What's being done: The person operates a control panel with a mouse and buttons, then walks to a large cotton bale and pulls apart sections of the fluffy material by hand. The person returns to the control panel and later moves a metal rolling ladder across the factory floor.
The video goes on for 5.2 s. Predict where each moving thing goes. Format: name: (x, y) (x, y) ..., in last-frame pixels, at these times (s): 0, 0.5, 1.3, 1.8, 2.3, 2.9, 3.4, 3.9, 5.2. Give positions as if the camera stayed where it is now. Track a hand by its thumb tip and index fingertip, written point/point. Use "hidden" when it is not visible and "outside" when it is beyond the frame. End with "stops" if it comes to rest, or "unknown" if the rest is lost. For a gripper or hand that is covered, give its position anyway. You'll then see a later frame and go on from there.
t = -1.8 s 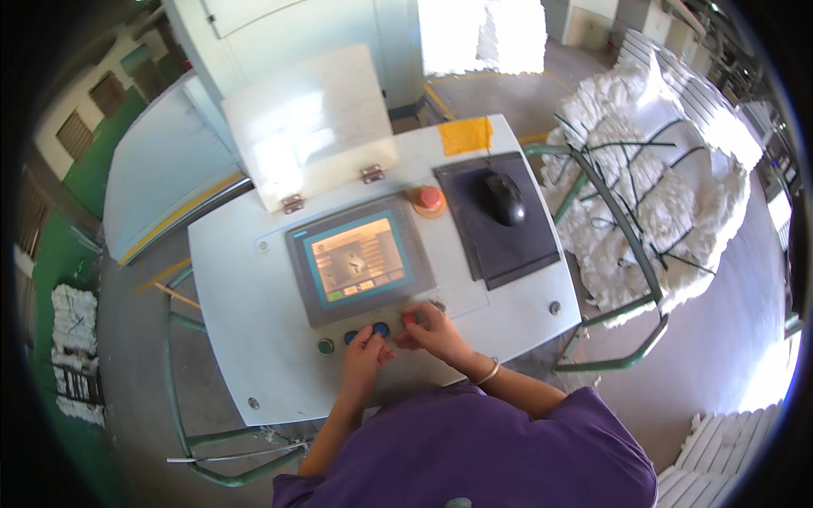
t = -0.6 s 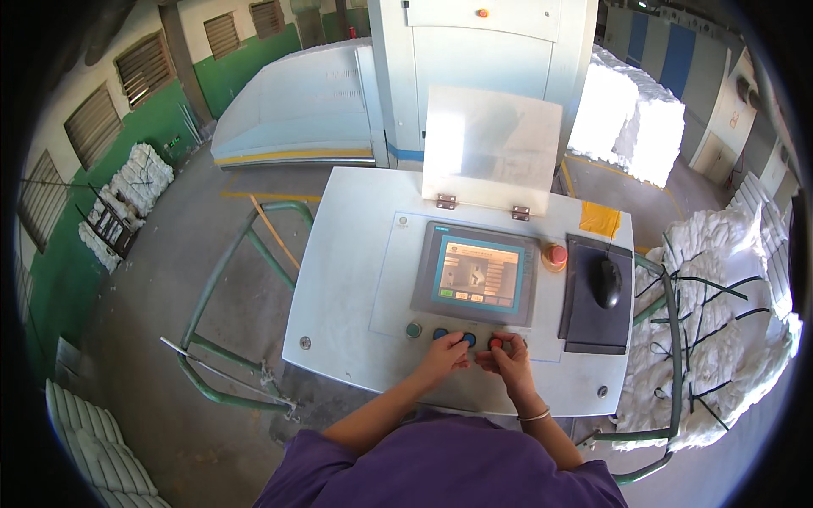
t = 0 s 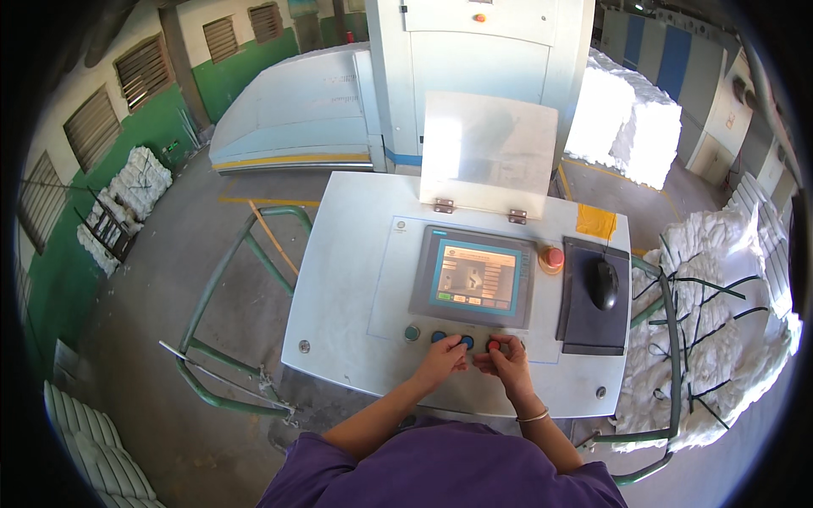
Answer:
left hand: (465, 345)/(463, 351) (465, 344)/(462, 351) (463, 345)/(461, 350) (462, 345)/(459, 351) (463, 343)/(459, 351) (455, 343)/(454, 348) (455, 350)/(452, 352) (534, 470)/(535, 466) unknown
right hand: (493, 348)/(493, 340) (493, 347)/(493, 340) (492, 347)/(492, 339) (491, 346)/(490, 339) (491, 347)/(490, 339) (483, 349)/(484, 338) (486, 353)/(488, 337) (537, 459)/(533, 457) outside

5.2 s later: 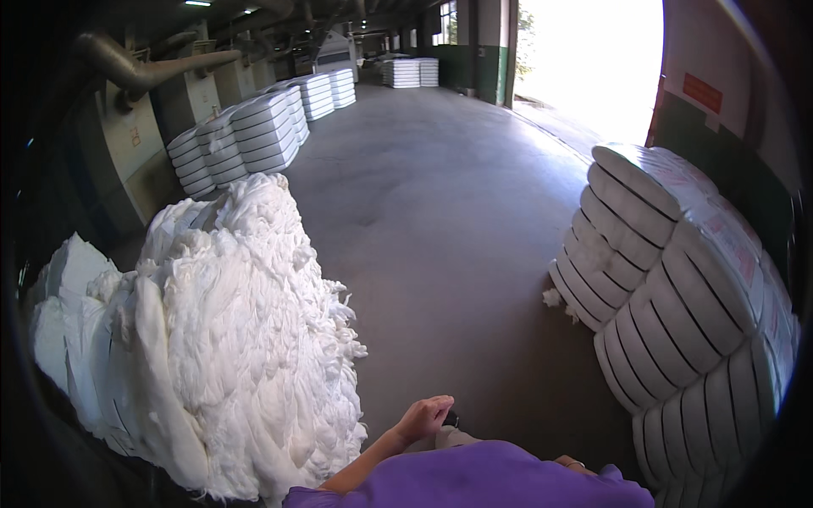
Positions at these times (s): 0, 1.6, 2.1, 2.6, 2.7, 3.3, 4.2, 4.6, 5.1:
left hand: (446, 409)/(450, 404) (280, 149)/(279, 151) (244, 155)/(244, 155) (195, 179)/(194, 180) (185, 177)/(184, 178) (144, 202)/(142, 204) (85, 240)/(79, 244) (77, 254)/(70, 256) (70, 255)/(67, 255)
right hand: (545, 464)/(547, 467) (336, 186)/(337, 186) (307, 182)/(307, 183) (222, 195)/(222, 195) (221, 194)/(223, 195) (175, 219)/(176, 218) (86, 237)/(86, 239) (71, 251)/(70, 251) (70, 245)/(70, 244)

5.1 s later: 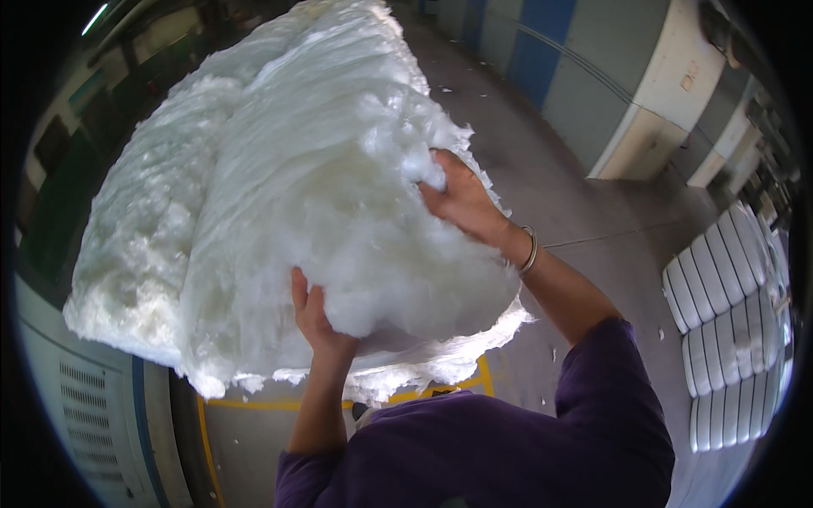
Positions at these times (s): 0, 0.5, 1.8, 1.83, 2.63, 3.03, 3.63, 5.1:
white cotton slab: (381, 241) (389, 246) (358, 242) (349, 237) (235, 208) (244, 186) (306, 234) (367, 123)
left hand: (358, 296)/(329, 279) (351, 306)/(329, 283) (332, 311)/(307, 287) (308, 304)/(284, 282) (221, 257)/(190, 225) (228, 247)/(207, 220) (207, 232)/(203, 216) (393, 158)/(374, 119)
right hand: (421, 193)/(426, 167) (468, 214)/(451, 194) (448, 186)/(431, 191) (435, 176)/(419, 181) (216, 123)/(215, 97) (241, 101)/(271, 97) (217, 111)/(219, 103) (628, 326)/(626, 325)

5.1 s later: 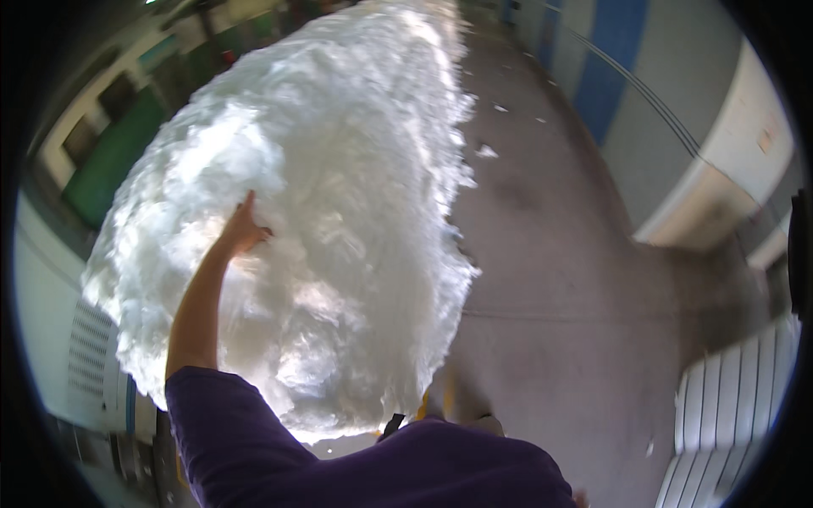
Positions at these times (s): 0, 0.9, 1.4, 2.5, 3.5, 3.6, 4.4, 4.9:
white cotton clump: hidden (244, 144) (253, 142) (293, 166) (256, 83) (250, 84) (261, 78) (242, 71)
left hand: (262, 234)/(249, 192) (226, 171)/(212, 171) (270, 173)/(245, 182) (335, 181)/(311, 186) (295, 54)/(278, 48) (288, 54)/(275, 49) (276, 95)/(264, 94) (227, 60)/(224, 58)
right hand: (573, 460)/(575, 456) (366, 136)/(343, 111) (283, 143)/(256, 132) (281, 178)/(272, 182) (312, 83)/(301, 68) (298, 83)/(289, 71) (286, 44)/(283, 35) (242, 78)/(233, 71)

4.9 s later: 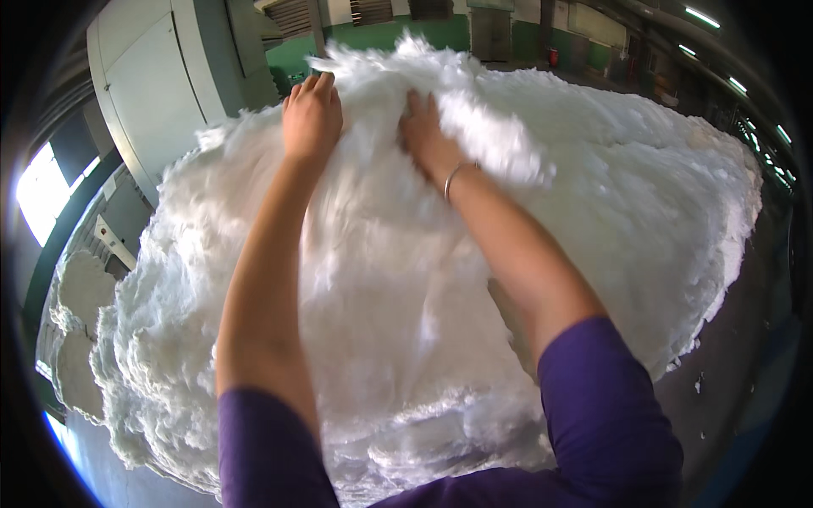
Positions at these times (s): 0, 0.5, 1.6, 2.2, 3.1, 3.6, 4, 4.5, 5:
white cotton clump: (394, 121) (395, 97) hidden hidden hidden hidden hidden hidden hidden
white cotton clump: hidden hidden (592, 265) (605, 240) (545, 204) (558, 160) (570, 145) (642, 165) (602, 146)
left hand: (334, 92)/(333, 83) (337, 264)/(320, 254) (366, 242)/(356, 220) (582, 286)/(582, 233) (585, 253)/(577, 218) (516, 116)/(516, 99) (623, 213)/(636, 181) (598, 149)/(603, 132) (680, 229)/(672, 192)
right hand: (403, 129)/(397, 104) (372, 174)/(350, 147) (694, 365)/(696, 347) (635, 282)/(652, 236) (596, 159)/(592, 144) (612, 208)/(603, 196) (566, 133)/(554, 121) (682, 237)/(693, 206) (629, 139)/(626, 137)

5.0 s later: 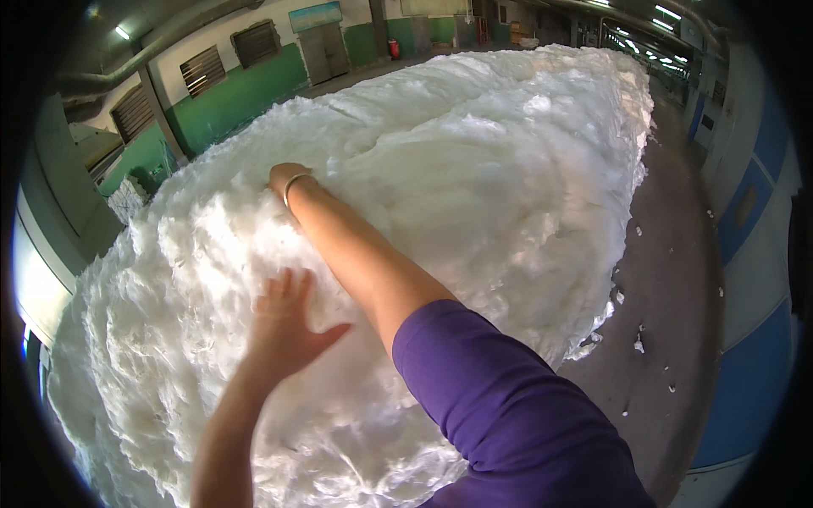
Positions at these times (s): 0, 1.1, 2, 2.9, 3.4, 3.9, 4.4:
small white cotton tuft: hidden (348, 168) (382, 108) (439, 137) hidden hidden hidden
left hand: (339, 331)/(301, 271) (441, 232)/(433, 200) (368, 120)/(356, 94) (361, 179)/(351, 170) (414, 226)/(409, 207) (586, 167)/(564, 136) (562, 144)/(555, 106)
right hand: (272, 190)/(279, 184) (351, 138)/(350, 134) (401, 106)/(396, 85) (398, 155)/(393, 147) (526, 260)/(525, 236) (645, 225)/(638, 213) (610, 136)/(605, 118)

